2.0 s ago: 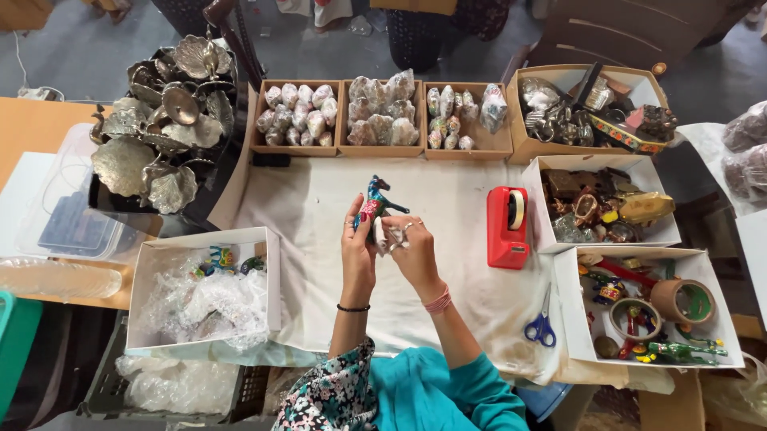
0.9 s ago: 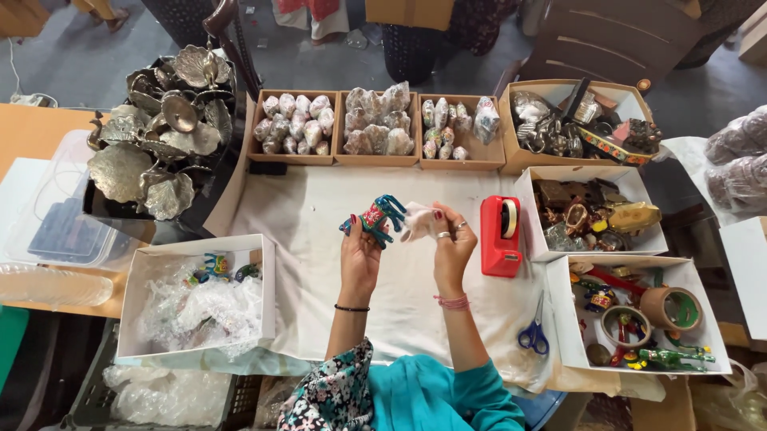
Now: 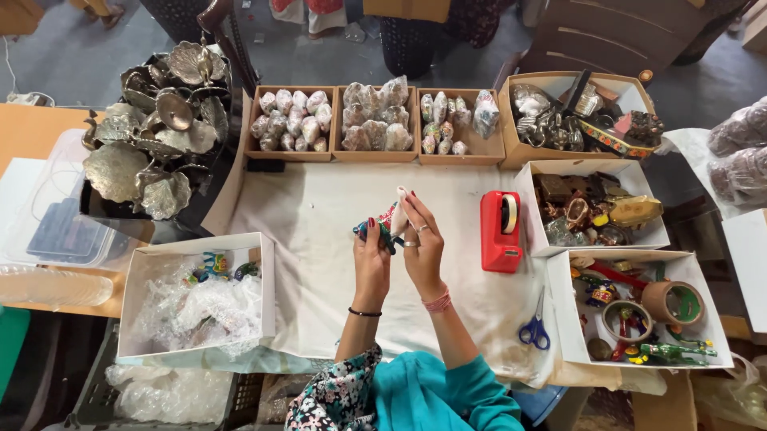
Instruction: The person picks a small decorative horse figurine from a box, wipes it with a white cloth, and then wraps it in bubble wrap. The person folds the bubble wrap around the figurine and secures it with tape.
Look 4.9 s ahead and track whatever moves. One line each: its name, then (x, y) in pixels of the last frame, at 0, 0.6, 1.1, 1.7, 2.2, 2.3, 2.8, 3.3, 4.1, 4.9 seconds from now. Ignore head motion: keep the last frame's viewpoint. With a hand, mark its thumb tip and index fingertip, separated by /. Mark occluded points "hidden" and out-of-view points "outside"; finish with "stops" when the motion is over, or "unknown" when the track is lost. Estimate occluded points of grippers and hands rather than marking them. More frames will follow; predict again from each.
teal painted horse figurine: (378, 232) (382, 231) (376, 218) (392, 228) (381, 219) (380, 220) (385, 221) (380, 220) (392, 235) (398, 227)
small white wiping cloth: (399, 215) (417, 229) (395, 206) (412, 211) (403, 208) (404, 206) (402, 207) (413, 215) (404, 236) (406, 236)
left hand: (370, 223)/(378, 226) (371, 222)/(376, 221) (371, 212)/(377, 200) (396, 220)/(404, 210) (384, 216)/(386, 199) (382, 216)/(392, 211) (380, 218)/(386, 201) (384, 216)/(392, 222) (392, 224)/(391, 223) (396, 212)/(395, 210)
right hand: (408, 221)/(403, 200) (420, 216)/(418, 209) (393, 227)/(397, 196) (416, 215)/(413, 194) (401, 222)/(403, 197) (394, 224)/(393, 198) (402, 220)/(404, 194) (395, 225)/(392, 201) (409, 221)/(403, 232) (412, 218)/(404, 227)

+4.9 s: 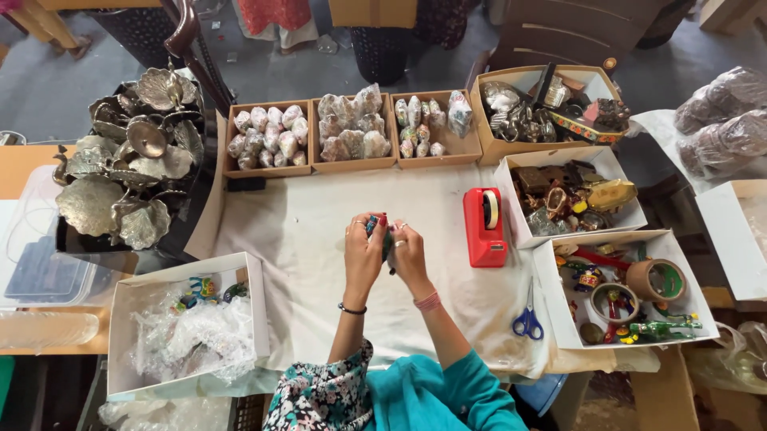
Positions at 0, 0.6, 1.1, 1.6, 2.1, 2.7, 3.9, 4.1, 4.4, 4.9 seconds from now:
teal painted horse figurine: (382, 235) (381, 236) (389, 254) (384, 247) (378, 245) (389, 257) (373, 229) (378, 225) (377, 224) (372, 237)
small white wiping cloth: (392, 243) (396, 245) (383, 230) (381, 228) (385, 220) (407, 230) (391, 241) (393, 236) (388, 238) (377, 223)
left hand: (379, 220)/(378, 218) (363, 208)/(348, 206) (366, 225)/(382, 243) (364, 227)/(386, 214) (349, 221)/(390, 220) (334, 239)/(370, 234) (354, 226)/(352, 224) (356, 228)/(359, 223) (370, 232)/(384, 218) (344, 226)/(372, 205)
right hand: (396, 225)/(389, 234) (399, 223)/(387, 229) (390, 226)/(376, 207) (393, 227)/(377, 214) (391, 228)/(385, 202) (421, 214)/(401, 223) (401, 228)/(391, 238) (397, 228)/(385, 223) (396, 225)/(388, 216) (376, 247)/(363, 230)

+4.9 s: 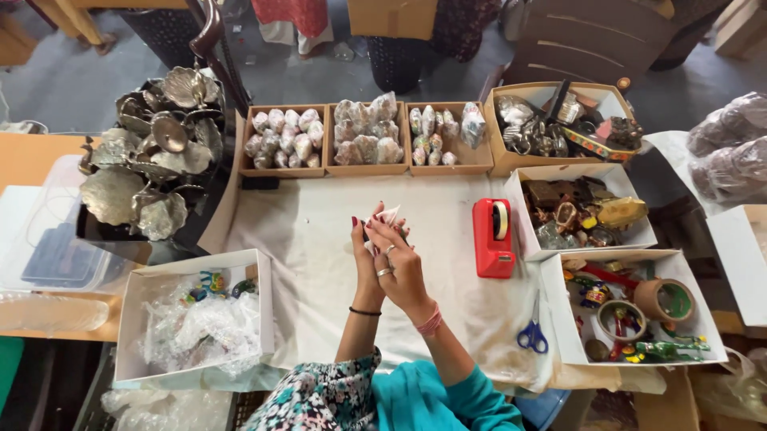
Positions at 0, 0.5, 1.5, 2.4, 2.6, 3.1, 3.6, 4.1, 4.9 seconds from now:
teal painted horse figurine: (381, 236) (384, 244) (371, 230) (388, 223) (391, 235) (398, 234) (382, 237) (396, 240) (394, 246)
small white wiping cloth: (388, 221) (391, 234) (397, 235) (394, 224) (404, 233) (408, 235) (436, 260) (501, 298) (501, 298)
left hand: (355, 223)/(383, 204) (364, 228)/(390, 223) (353, 233)/(365, 217) (396, 235)/(385, 217) (400, 244)/(391, 222) (415, 252)/(396, 223) (385, 236)/(377, 219) (399, 244)/(396, 233) (287, 325)/(271, 312)
right hand: (386, 246)/(374, 228) (398, 229)/(386, 217) (395, 231)/(395, 219) (395, 232)/(405, 217) (406, 227)/(408, 227) (407, 228)/(404, 227) (431, 263)/(435, 256) (502, 355)/(510, 334) (447, 300)/(460, 285)

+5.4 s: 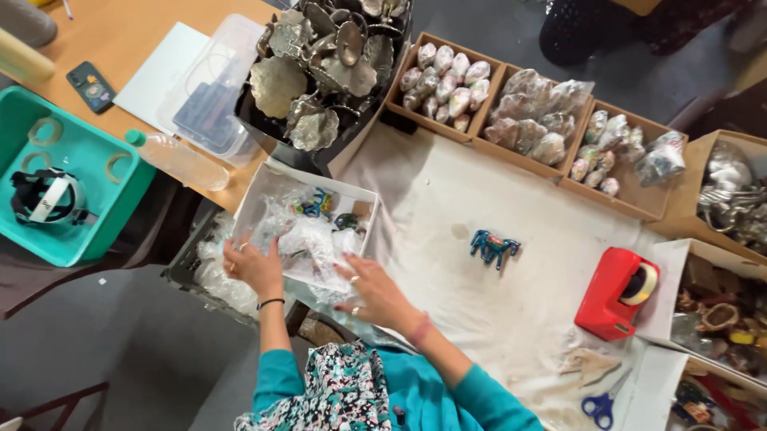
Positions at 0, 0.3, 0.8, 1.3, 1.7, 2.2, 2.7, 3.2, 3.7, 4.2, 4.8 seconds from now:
clear bubble wrap sheet: hidden (264, 235) (270, 232) (476, 280) (486, 273) (487, 272) (471, 272) (481, 283) (475, 287) (464, 286) (483, 289)
left hand: (273, 243)/(241, 235) (274, 233)/(244, 228) (259, 222)/(254, 223) (470, 327)/(474, 306) (457, 258)/(461, 257) (448, 253)/(448, 251) (431, 238)/(434, 243) (432, 249)/(427, 254) (426, 249)/(423, 253) (423, 250)/(411, 253) (474, 274)/(473, 264)
right hand: (337, 305)/(335, 266) (333, 298)/(336, 274) (335, 293)/(336, 276) (479, 273)/(468, 262) (523, 293)/(517, 279) (529, 298)/(535, 286) (533, 290)/(526, 287) (543, 296)/(537, 294) (537, 293)/(532, 295) (525, 298)/(531, 305) (526, 293)/(533, 299)

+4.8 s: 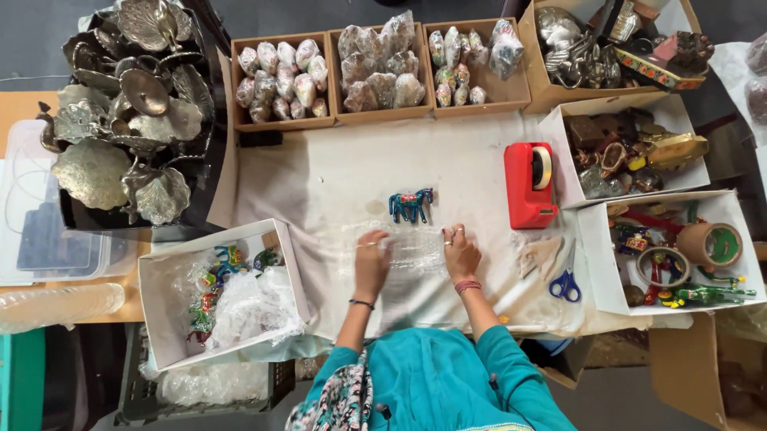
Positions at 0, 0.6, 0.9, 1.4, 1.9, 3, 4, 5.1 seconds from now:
teal painted horse figurine: (410, 204) (410, 204) (404, 203) (410, 207) (401, 218) (398, 220) stops
clear bubble wrap sheet: (407, 249) (422, 252) (408, 240) (401, 229) (400, 230) (408, 235) (402, 239) (401, 238)
left hand: (391, 243)/(384, 235) (429, 271)/(392, 225) (427, 256)/(389, 218) (420, 225)/(379, 202) (396, 248)/(356, 224) (377, 240)/(366, 224) (373, 234)/(363, 226) (349, 216)/(350, 211)
right hand: (445, 229)/(454, 230) (462, 210)/(473, 203) (408, 207)/(407, 186) (412, 211)/(420, 205) (403, 226)/(417, 218) (398, 233)/(409, 209) (397, 246)/(397, 215) (398, 245)/(396, 215)

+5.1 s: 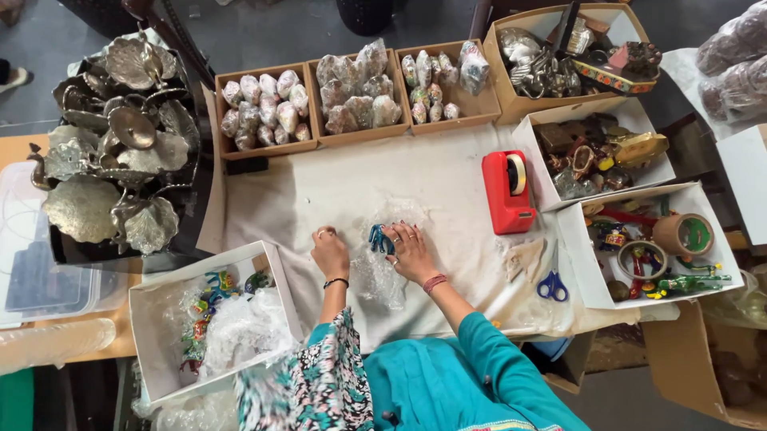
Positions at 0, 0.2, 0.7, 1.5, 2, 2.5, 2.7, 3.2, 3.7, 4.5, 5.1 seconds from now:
teal painted horse figurine: (382, 238) (382, 239) (389, 237) (392, 230) (392, 230) (392, 230) (392, 230) (399, 231) (394, 225) (398, 257) (395, 264)
clear bubble wrap sheet: (389, 250) (391, 250) (399, 246) (396, 242) (397, 239) (400, 238) (395, 241) (400, 223) (396, 215) (398, 246) (395, 251)
left hand: (337, 233)/(339, 228) (359, 248)/(360, 230) (380, 266)/(352, 245) (366, 278)/(348, 268) (385, 287)/(382, 260) (378, 290)/(380, 284) (367, 290)/(377, 265) (381, 238)/(379, 232) (373, 215)/(369, 215) (376, 244)/(367, 241) (375, 255)/(366, 247)
right hand: (387, 258)/(383, 228) (388, 257)/(382, 227) (395, 254)/(389, 225) (396, 299)/(399, 277) (413, 283)/(410, 278) (440, 278)/(435, 257) (426, 272)/(418, 253) (416, 238)/(424, 229) (410, 205)/(412, 201) (416, 236)/(419, 231) (413, 253)/(412, 248)

